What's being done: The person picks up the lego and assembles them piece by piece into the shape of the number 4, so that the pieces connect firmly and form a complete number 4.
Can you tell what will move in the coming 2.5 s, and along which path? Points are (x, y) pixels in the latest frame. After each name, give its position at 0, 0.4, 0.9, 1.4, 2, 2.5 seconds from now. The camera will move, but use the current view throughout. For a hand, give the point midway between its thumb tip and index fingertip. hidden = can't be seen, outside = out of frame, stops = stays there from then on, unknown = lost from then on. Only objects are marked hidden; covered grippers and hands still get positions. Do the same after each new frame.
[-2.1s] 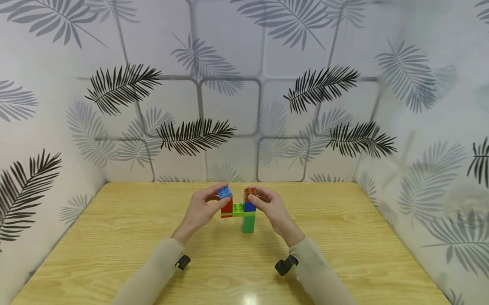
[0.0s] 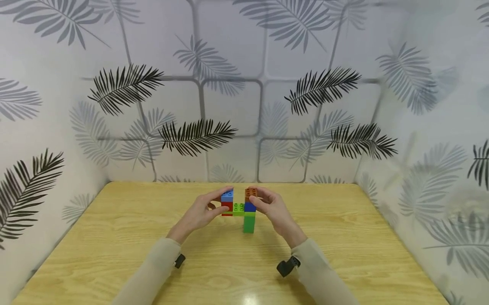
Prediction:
right hand: (251, 189) (248, 189) (252, 189) (251, 188) (250, 198) (251, 204)

